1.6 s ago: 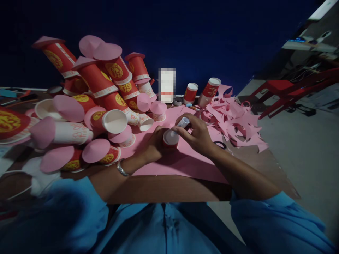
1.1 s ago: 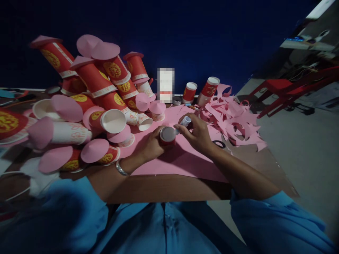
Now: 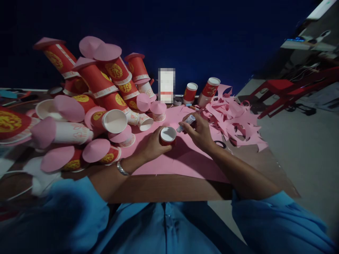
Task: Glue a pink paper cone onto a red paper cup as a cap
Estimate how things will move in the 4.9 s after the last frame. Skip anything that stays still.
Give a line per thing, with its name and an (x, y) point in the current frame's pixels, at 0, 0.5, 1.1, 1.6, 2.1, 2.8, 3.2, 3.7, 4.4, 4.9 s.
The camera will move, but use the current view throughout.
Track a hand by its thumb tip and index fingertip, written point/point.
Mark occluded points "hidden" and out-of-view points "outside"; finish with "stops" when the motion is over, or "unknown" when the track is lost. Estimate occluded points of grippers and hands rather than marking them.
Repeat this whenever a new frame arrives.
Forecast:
white glue tube: (187, 123) (192, 121) (186, 126) (186, 127) (186, 128) (188, 128) (184, 131) (182, 133) (179, 136) (189, 124)
right hand: (178, 122)/(184, 125) (184, 118)/(189, 120) (177, 126)/(181, 127) (177, 127)/(183, 129) (176, 129)/(182, 130) (180, 127)/(183, 128) (176, 131)/(180, 132) (174, 134)/(177, 134) (172, 139)/(174, 138) (183, 122)/(187, 124)

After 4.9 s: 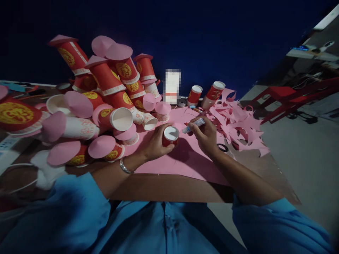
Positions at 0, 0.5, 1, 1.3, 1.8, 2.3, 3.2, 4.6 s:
white glue tube: (194, 125) (187, 126) (178, 135) (178, 134) (176, 132) (174, 130) (176, 130) (208, 111)
left hand: (171, 145)/(172, 126) (180, 146)/(167, 120) (177, 139)/(174, 135) (175, 136)/(173, 133) (172, 134)/(170, 130) (171, 133)/(167, 128) (171, 133)/(167, 129) (168, 133)/(164, 116)
right hand: (188, 123)/(191, 125) (190, 127)/(190, 125) (187, 129)/(182, 131) (186, 131)/(185, 128) (185, 129)/(184, 130) (188, 125)/(188, 127) (185, 132)/(183, 128) (204, 111)/(204, 105)

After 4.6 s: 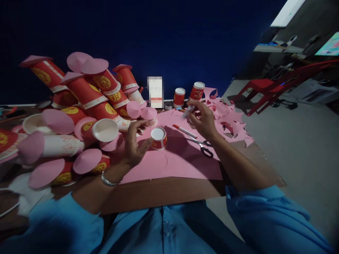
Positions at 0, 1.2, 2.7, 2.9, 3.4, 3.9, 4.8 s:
small red paper cup: (158, 139) (158, 144) (155, 146) (154, 147) (154, 150) stops
white glue tube: (188, 111) (173, 119) (183, 114) stops
pink paper cone: hidden (161, 129) (161, 129) (161, 129) (160, 128) (160, 127) (147, 125)
left hand: (152, 138)/(147, 122) (164, 152)/(160, 135) (165, 155)/(160, 135) (165, 155)/(160, 135) (161, 147)/(158, 135) (153, 138)/(154, 132) (148, 131)/(146, 133)
right hand: (187, 112)/(185, 107) (177, 124)/(174, 116) (182, 117)/(181, 112) (183, 117)/(182, 107) (159, 131)/(158, 127) (161, 129)/(160, 121) (158, 132)/(155, 115)

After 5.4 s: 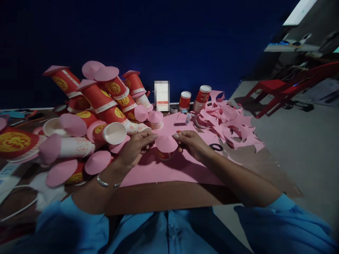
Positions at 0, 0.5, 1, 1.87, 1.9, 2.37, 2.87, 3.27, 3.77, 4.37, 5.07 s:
left hand: (160, 135)/(152, 142) (159, 138)/(151, 143) (159, 140)/(151, 143) (162, 146)/(155, 148) (162, 146)/(155, 148) (161, 147)/(155, 147) (162, 152)/(157, 148) (165, 153)/(155, 153) (165, 153)/(154, 153) (164, 149)/(158, 144) (164, 143)/(157, 147)
right hand: (172, 135)/(178, 143) (170, 138)/(177, 145) (170, 139)/(176, 146) (170, 146)/(176, 148) (170, 146)/(176, 148) (171, 148)/(175, 147) (171, 151)/(180, 151) (170, 154)/(181, 154) (170, 155)/(178, 155) (173, 133)/(176, 141) (174, 136)/(177, 145)

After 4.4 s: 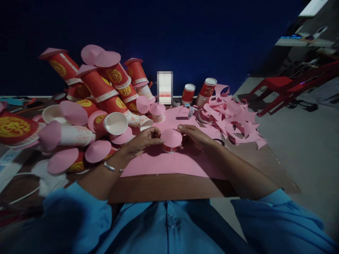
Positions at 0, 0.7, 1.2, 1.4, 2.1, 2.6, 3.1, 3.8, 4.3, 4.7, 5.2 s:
left hand: (166, 142)/(159, 136) (166, 135)/(158, 139) (168, 135)/(161, 139) (167, 134)/(161, 139) (167, 136)/(160, 138) (165, 133)/(162, 137) (166, 139)/(167, 127) (167, 142)/(169, 130) (169, 143)/(168, 131) (165, 134)/(164, 126) (166, 137)/(164, 127)
right hand: (176, 126)/(177, 134) (176, 128)/(179, 138) (174, 133)/(178, 140) (174, 134)/(177, 141) (174, 134)/(178, 141) (175, 128)/(179, 137) (173, 142)/(169, 128) (173, 145)/(167, 127) (175, 137)/(169, 125) (176, 133)/(171, 122) (176, 141)/(170, 120)

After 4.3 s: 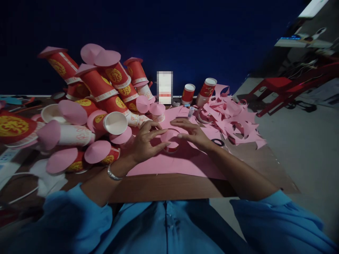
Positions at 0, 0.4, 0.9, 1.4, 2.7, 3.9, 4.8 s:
left hand: (169, 143)/(169, 131) (165, 133)/(164, 126) (166, 137)/(164, 127) (169, 142)/(166, 127) (171, 142)/(170, 130) stops
right hand: (175, 137)/(170, 125) (176, 133)/(171, 122) (176, 141)/(170, 120) (174, 146)/(169, 116) (174, 140)/(169, 127) (178, 126)/(174, 124) (178, 132)/(176, 126)

